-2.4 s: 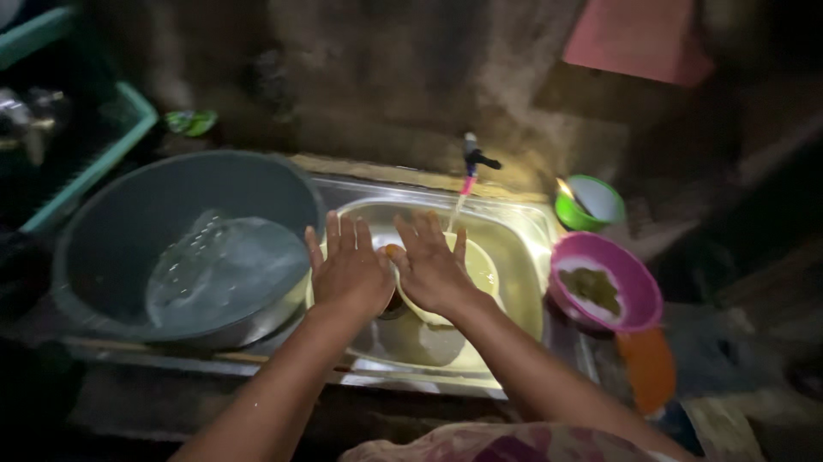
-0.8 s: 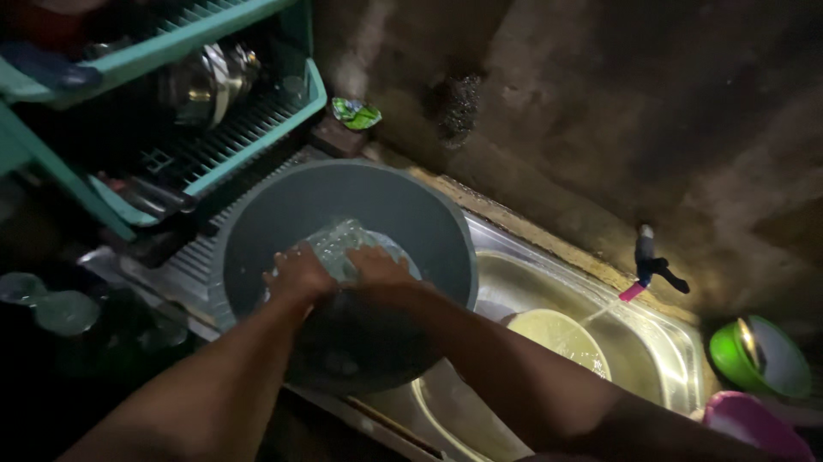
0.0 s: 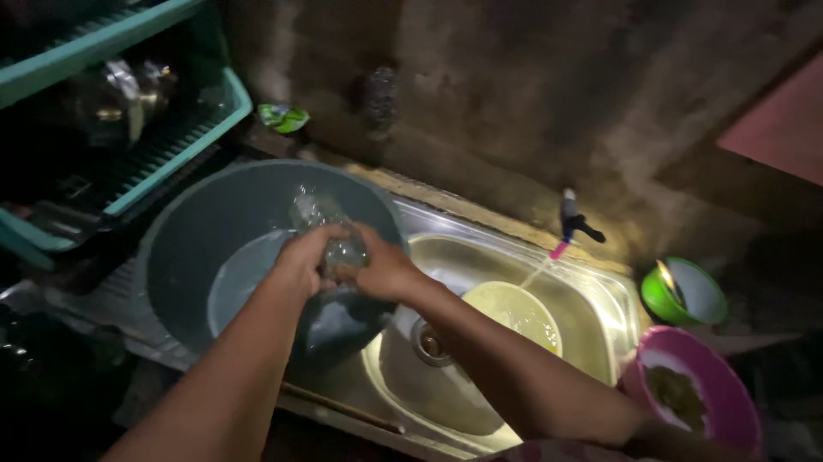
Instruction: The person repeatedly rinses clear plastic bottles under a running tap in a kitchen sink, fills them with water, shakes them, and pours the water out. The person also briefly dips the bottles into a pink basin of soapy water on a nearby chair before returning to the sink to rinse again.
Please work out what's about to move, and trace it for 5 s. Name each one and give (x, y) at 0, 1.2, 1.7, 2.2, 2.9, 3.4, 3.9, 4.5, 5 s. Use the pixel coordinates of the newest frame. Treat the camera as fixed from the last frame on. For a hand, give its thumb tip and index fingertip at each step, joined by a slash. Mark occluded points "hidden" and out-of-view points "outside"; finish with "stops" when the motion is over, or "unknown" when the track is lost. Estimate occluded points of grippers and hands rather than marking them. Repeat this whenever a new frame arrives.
clear plastic bottle: (327, 234) (533, 276) (520, 272) (500, 272) (492, 261) (489, 284) (500, 297) (508, 292) (517, 292)
left hand: (342, 228)/(340, 234) (511, 273)/(498, 269) (500, 268)/(489, 268) (476, 252)/(466, 262) (465, 248)/(460, 244) (460, 279)/(453, 295) (476, 303)/(469, 330) (516, 306)/(501, 274) (535, 298)/(513, 271)
right hand: (334, 275)/(354, 222) (570, 294)/(577, 290) (561, 289)/(571, 288) (545, 291)/(548, 279) (534, 274)/(536, 271) (529, 263)/(535, 263) (529, 267)/(537, 262) (533, 269)/(537, 266) (547, 282)/(539, 291)

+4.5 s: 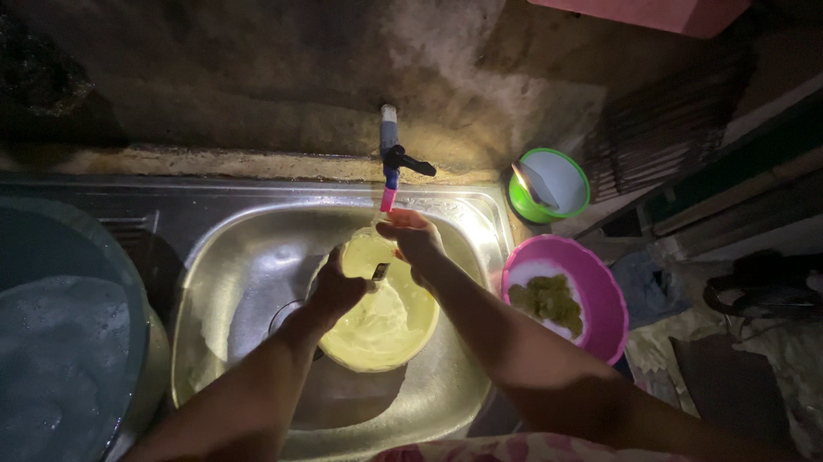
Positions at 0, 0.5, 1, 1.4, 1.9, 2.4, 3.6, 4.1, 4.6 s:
clear plastic bottle: (359, 269) (368, 268) (372, 266) (371, 267) (379, 267) (376, 270) (384, 258) (362, 257) (353, 256)
left hand: (373, 286)/(346, 245) (391, 268)/(358, 236) (391, 269)/(360, 236) (391, 270)/(360, 237) (401, 279)/(357, 237) (401, 278)/(360, 229) (330, 239)/(349, 250) (320, 210)/(322, 221) (315, 266)/(332, 268)
right hand: (381, 226)/(387, 216) (404, 234)/(403, 241) (408, 279)/(386, 294) (410, 280)/(387, 295) (410, 248)/(384, 280) (403, 255)/(365, 283) (439, 216)/(439, 226) (421, 258)/(402, 261) (386, 208)/(406, 215)

